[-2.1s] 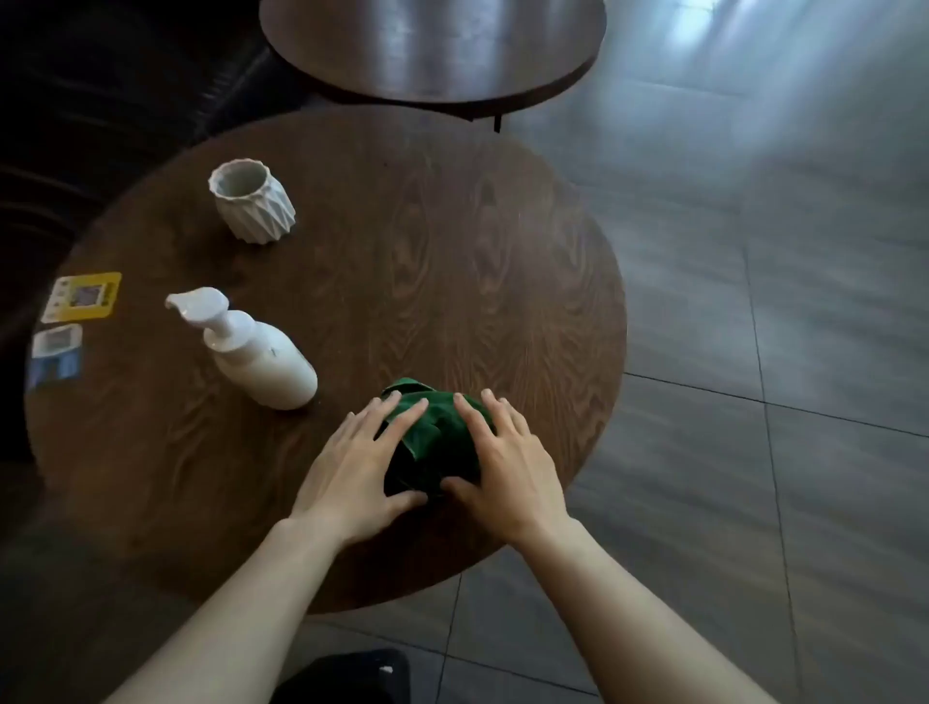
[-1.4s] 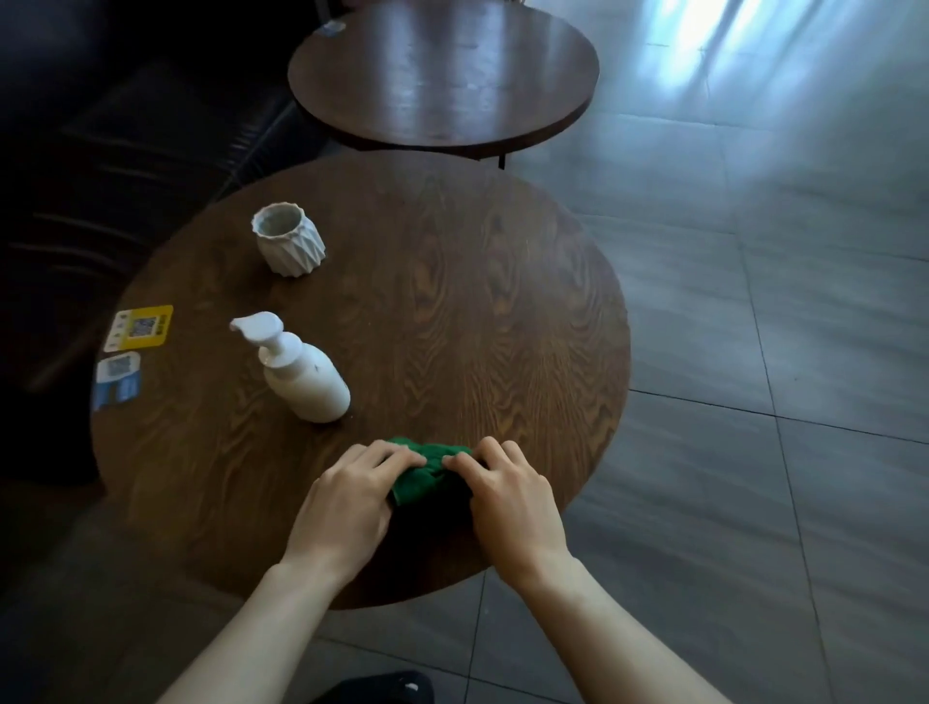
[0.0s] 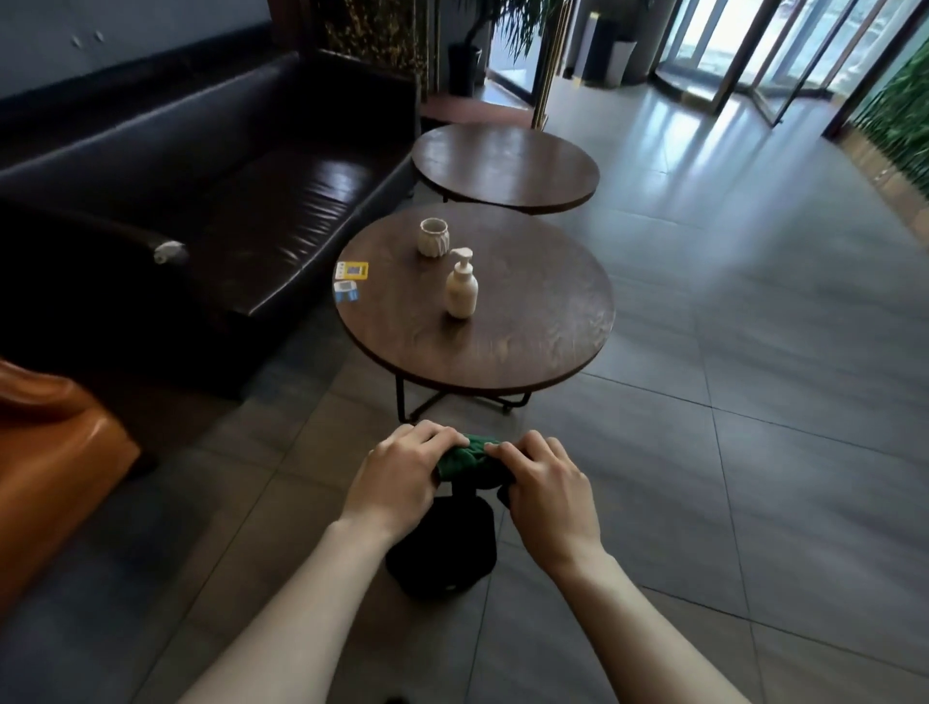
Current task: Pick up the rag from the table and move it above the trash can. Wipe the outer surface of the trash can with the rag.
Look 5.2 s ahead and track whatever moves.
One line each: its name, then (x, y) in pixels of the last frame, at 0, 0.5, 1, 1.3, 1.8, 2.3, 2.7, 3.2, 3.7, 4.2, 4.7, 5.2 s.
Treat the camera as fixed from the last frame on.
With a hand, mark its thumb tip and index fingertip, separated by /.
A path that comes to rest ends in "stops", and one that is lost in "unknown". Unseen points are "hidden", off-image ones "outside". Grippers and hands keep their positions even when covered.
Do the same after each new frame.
green rag: (470, 463) (497, 550) (464, 601) (445, 633) (442, 627) (456, 629) (468, 627) (479, 600) (451, 572) (448, 561) (452, 532) (443, 562)
black trash can: (443, 543) (443, 543) (443, 543) (443, 543) (443, 543) (443, 543) (435, 532) (428, 573) (424, 573) stops
left hand: (429, 470)/(464, 436) (455, 553)/(492, 524) (430, 609)/(459, 580) (419, 640)/(442, 613) (426, 636)/(441, 609) (428, 590)/(436, 563) (421, 590)/(441, 568) (431, 571)/(443, 553) (423, 578)/(418, 534) (415, 567)/(419, 527) stops
right hand: (508, 491)/(493, 453) (535, 570)/(518, 534) (494, 625)/(479, 592) (466, 659)/(455, 627) (453, 651)/(446, 627) (467, 645)/(458, 624) (479, 636)/(472, 620) (489, 607)/(481, 597) (462, 568)/(452, 559) (430, 605)/(423, 576) (448, 547)/(442, 530) (438, 593)/(426, 581)

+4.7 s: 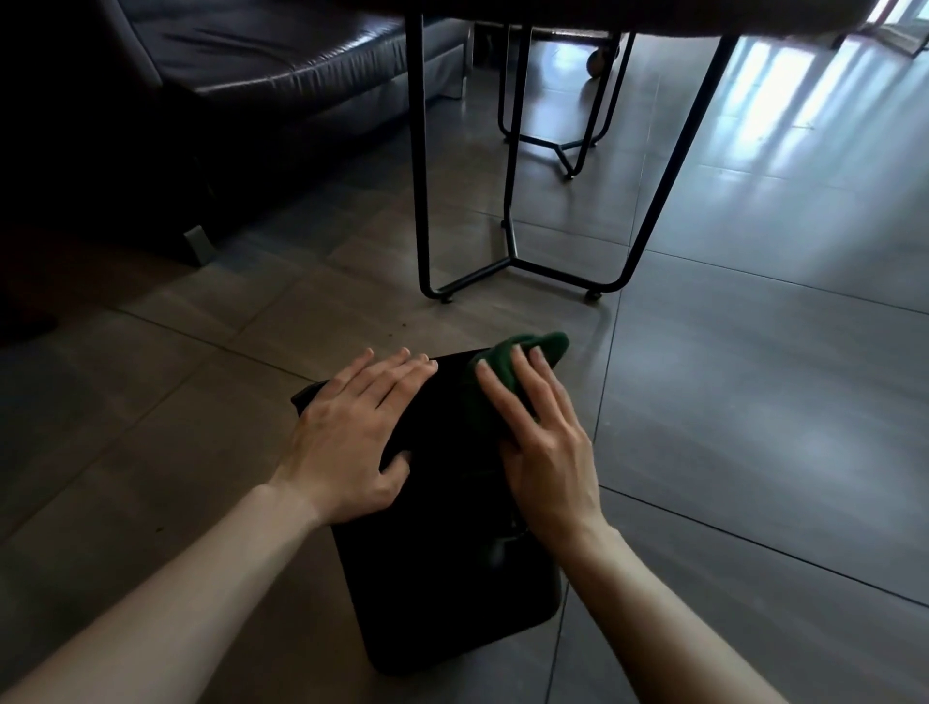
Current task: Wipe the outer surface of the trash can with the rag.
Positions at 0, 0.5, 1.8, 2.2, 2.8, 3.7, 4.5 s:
green rag: (514, 377) (486, 457) (516, 473) (511, 479) (502, 414) (505, 489) (490, 446)
right hand: (500, 421)/(489, 365) (471, 531)/(441, 494) (516, 531)/(488, 469) (492, 557)/(486, 487) (500, 480)/(481, 414) (492, 563)/(468, 500) (473, 507)/(452, 451)

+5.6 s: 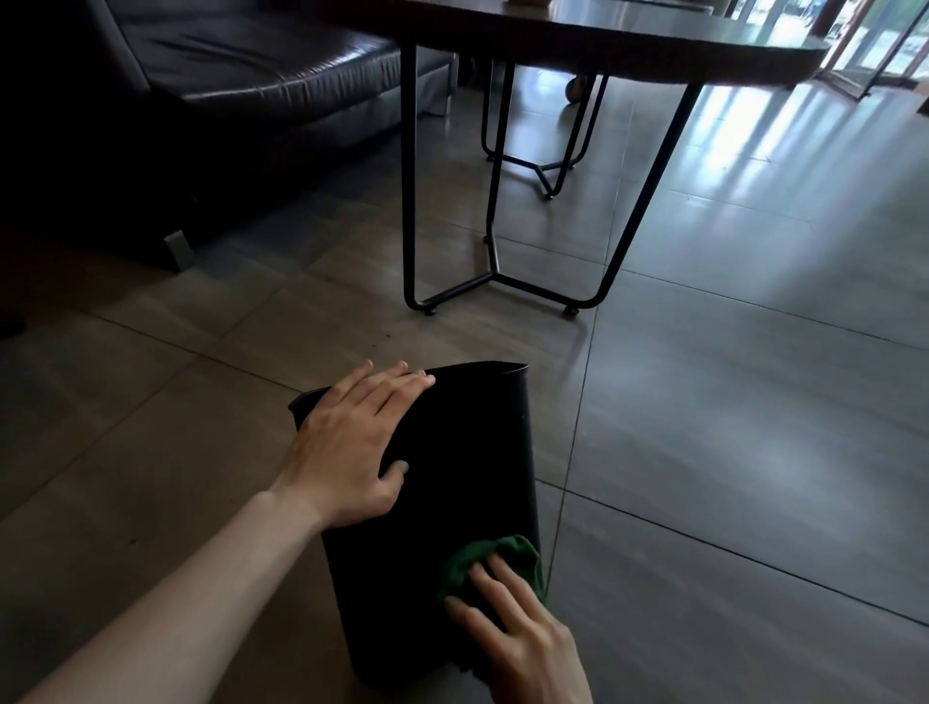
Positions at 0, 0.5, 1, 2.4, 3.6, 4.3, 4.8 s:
green rag: (491, 572) (481, 417) (499, 484) (544, 408) (489, 449) (481, 397) (418, 498)
black trash can: (427, 523) (426, 526) (427, 528) (403, 542) (424, 531) (413, 531) (399, 529)
left hand: (404, 468)/(428, 376) (398, 468)/(430, 376) (406, 476)/(430, 380) (344, 500)/(387, 407) (425, 449)/(425, 377) (385, 409)/(402, 365) (353, 383)/(383, 352)
right hand: (470, 631)/(446, 612) (453, 485)/(447, 429) (521, 516)/(486, 481) (568, 411)/(519, 364) (477, 438)/(437, 389) (496, 409)/(492, 347) (397, 572)/(358, 532)

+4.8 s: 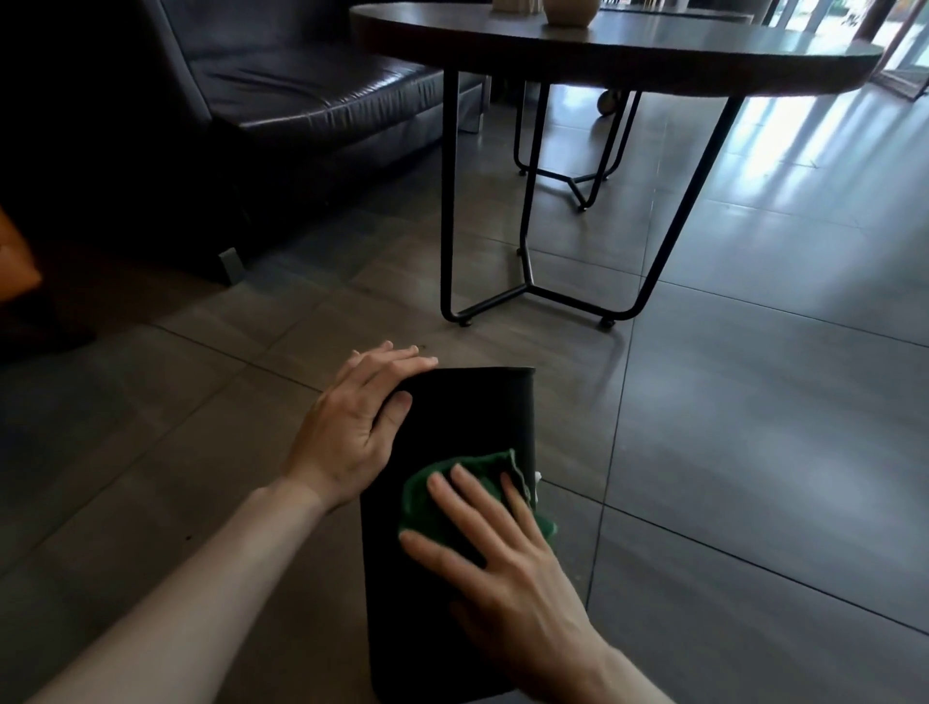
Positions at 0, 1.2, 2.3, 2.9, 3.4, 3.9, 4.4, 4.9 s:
green rag: (464, 505) (469, 566) (463, 569) (493, 465) (491, 615) (473, 477) (469, 418) (451, 661)
left hand: (404, 391)/(432, 361) (404, 393)/(427, 364) (424, 393)/(446, 362) (411, 389)/(430, 359) (391, 391)/(412, 360) (394, 393)/(414, 364) (409, 398)/(429, 367) (408, 397)/(432, 367)
right hand: (445, 577)/(407, 535) (465, 610)/(432, 595) (435, 643)/(393, 620) (503, 509)/(477, 474) (487, 681)/(453, 650) (467, 527)/(432, 491) (492, 452)/(464, 402) (432, 688)/(406, 679)

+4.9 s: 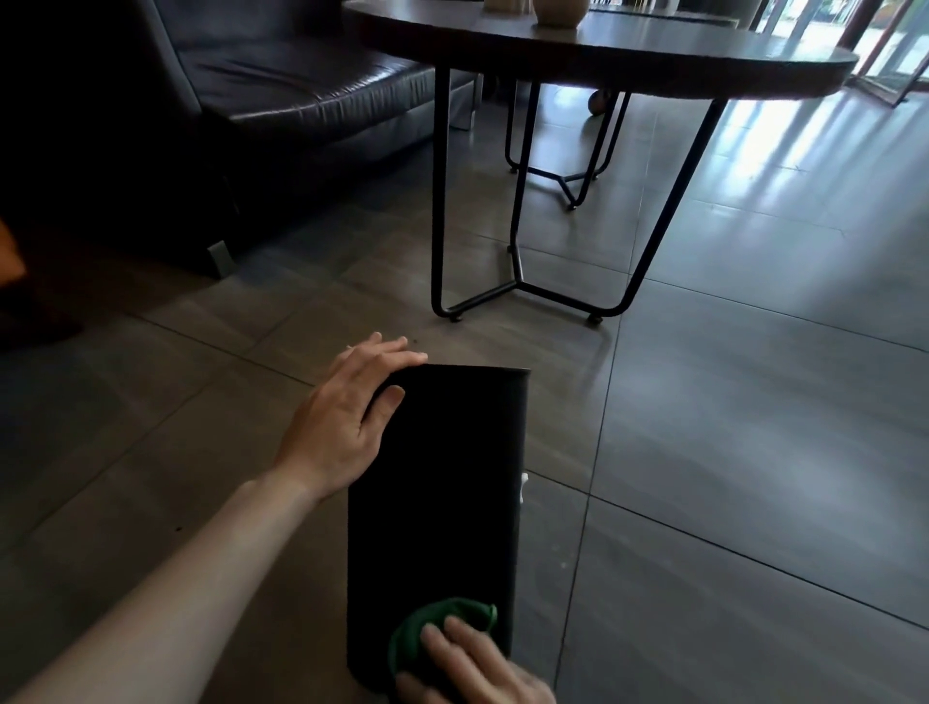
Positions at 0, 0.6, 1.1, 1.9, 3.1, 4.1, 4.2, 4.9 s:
green rag: (438, 636) (455, 523) (591, 518) (509, 442) (529, 431) (492, 597) (494, 586) (465, 606)
black trash can: (434, 525) (439, 525) (427, 527) (378, 521) (487, 546) (499, 528) stops
left hand: (398, 385)/(421, 357) (402, 385)/(424, 357) (382, 391)/(413, 367) (319, 394)/(345, 381) (446, 411)/(466, 370) (461, 409)/(480, 372) (462, 411)/(480, 372) (459, 416)/(495, 393)
right hand: (420, 660)/(395, 654) (434, 584)/(403, 561) (623, 521)/(598, 457) (484, 455)/(459, 408) (529, 419)/(501, 383) (433, 645)/(394, 626) (438, 641)/(399, 628) (436, 660)/(399, 631)

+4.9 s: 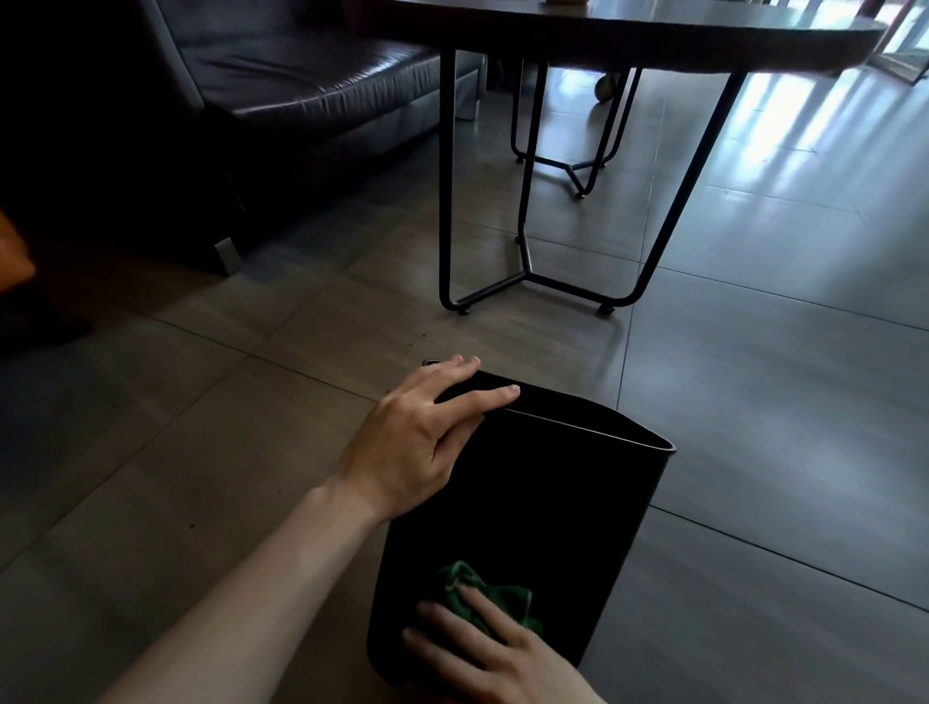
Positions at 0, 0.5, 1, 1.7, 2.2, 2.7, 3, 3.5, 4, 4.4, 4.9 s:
green rag: (482, 604) (482, 566) (499, 536) (487, 583) (499, 639) (551, 514) (537, 640) (816, 405) (655, 461) (633, 481) (626, 475)
black trash can: (517, 528) (520, 525) (535, 518) (536, 556) (550, 554) (546, 552) (550, 552) (548, 554) (492, 552) (488, 551) (522, 547)
left hand: (473, 410)/(510, 385) (472, 408)/(509, 386) (509, 426)/(540, 399) (465, 441)/(490, 423) (475, 442)/(502, 430) (474, 435)/(501, 425) (477, 433)/(504, 425) (467, 439)/(497, 432) (366, 433)/(393, 430) (414, 424)/(431, 412) (535, 460)/(524, 446)
right hand: (454, 659)/(416, 630) (437, 632)/(398, 592) (424, 584)/(396, 569) (460, 666)/(433, 655) outside (517, 587)/(484, 560) outside (857, 399)/(785, 351) (670, 435)/(609, 415) (638, 455)/(577, 432) (623, 469)/(583, 433)

